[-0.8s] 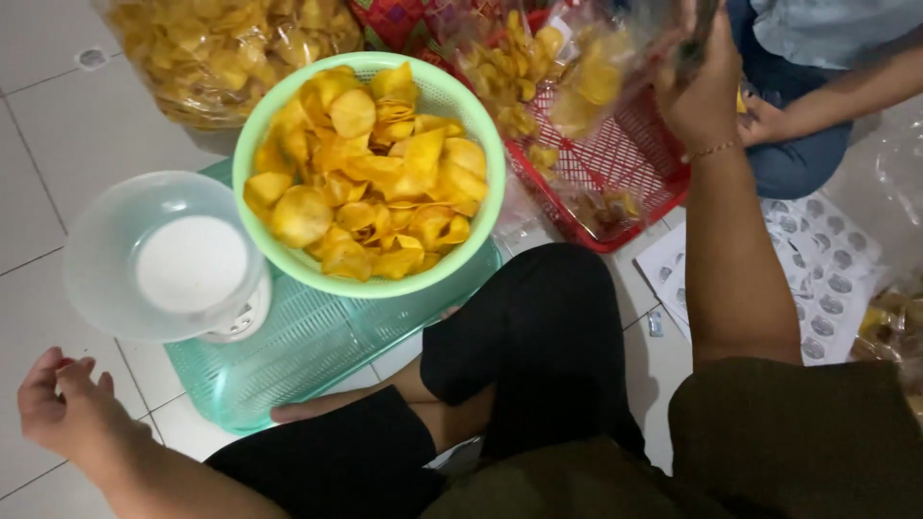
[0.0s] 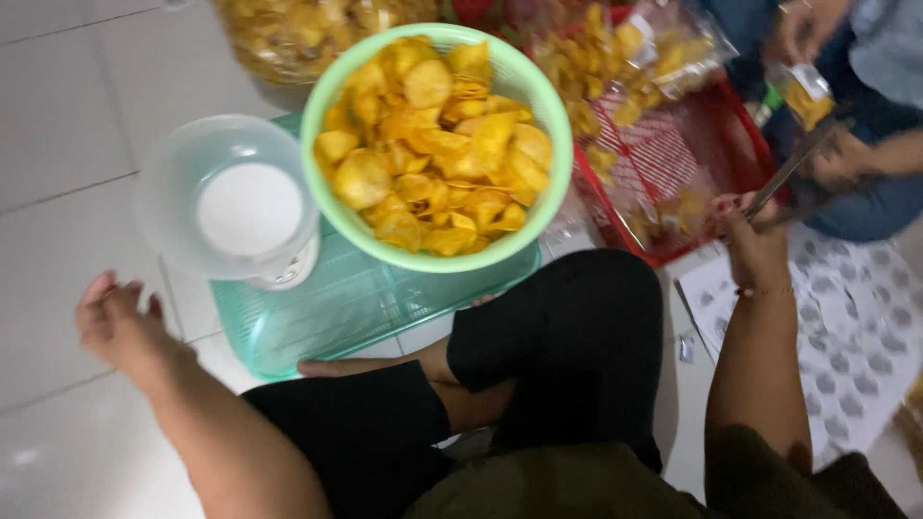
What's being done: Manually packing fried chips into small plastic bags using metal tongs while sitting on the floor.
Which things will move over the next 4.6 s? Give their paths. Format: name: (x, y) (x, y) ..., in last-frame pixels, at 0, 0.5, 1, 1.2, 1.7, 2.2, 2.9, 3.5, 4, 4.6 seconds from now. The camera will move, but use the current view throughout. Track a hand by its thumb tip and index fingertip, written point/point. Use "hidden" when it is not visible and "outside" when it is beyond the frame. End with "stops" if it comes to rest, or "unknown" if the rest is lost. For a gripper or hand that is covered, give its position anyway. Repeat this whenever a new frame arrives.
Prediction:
metal tongs: (786, 180) hidden hidden hidden (623, 209) (760, 189) (432, 264) (447, 236) (758, 141) (600, 148)
empty clear plastic bag: hidden hidden hidden hidden hidden (649, 228) (373, 335) (360, 302) (168, 268) (169, 295)
empty clear plastic bag: hidden hidden hidden hidden hidden hidden hidden hidden (650, 215) (637, 261)
left hand: (116, 293)/(107, 280) (139, 285)/(128, 271) (149, 279)/(141, 264) (152, 283)/(143, 267) (148, 287)/(138, 269) (152, 275)/(142, 257) (357, 307)/(353, 254) (274, 282)/(285, 246) (115, 313)/(107, 292) (231, 283)/(220, 256)
right hand: (730, 211)/(744, 208) (571, 265)/(585, 244) (575, 280)/(587, 269) (576, 272)/(592, 261) (590, 268)/(609, 257) (701, 212)/(706, 194) (375, 330)/(376, 323) (468, 282)/(475, 260) (686, 169)/(703, 158) (584, 205)/(599, 188)

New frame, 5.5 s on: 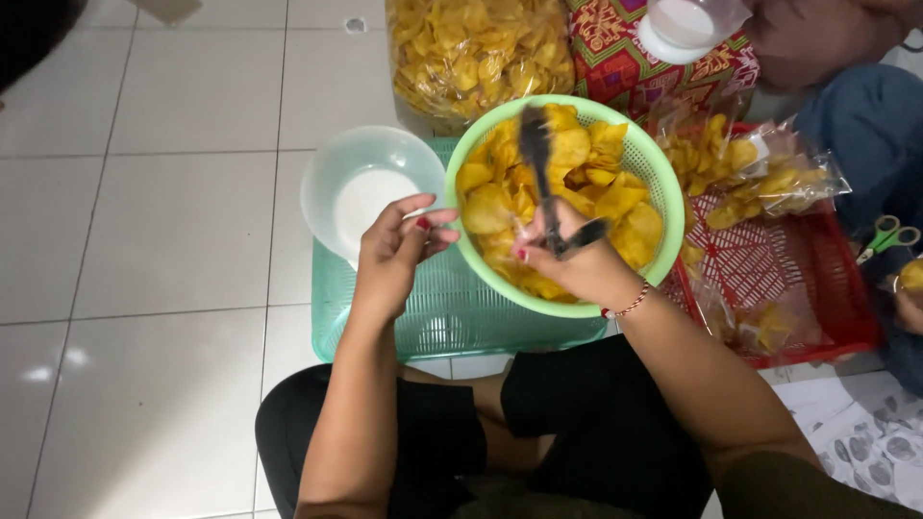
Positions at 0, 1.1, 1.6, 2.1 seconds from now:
metal tongs: (552, 195) (564, 204) (580, 198) (603, 174)
empty clear plastic bag: (454, 231) (419, 254) (428, 244) (444, 250)
left hand: (420, 224)/(428, 195) (433, 224)/(458, 254) (449, 239)/(487, 240) (496, 255)/(495, 240)
right hand: (521, 256)/(536, 233) (506, 276)/(526, 248) (513, 268)/(532, 248) (518, 241)/(545, 223)

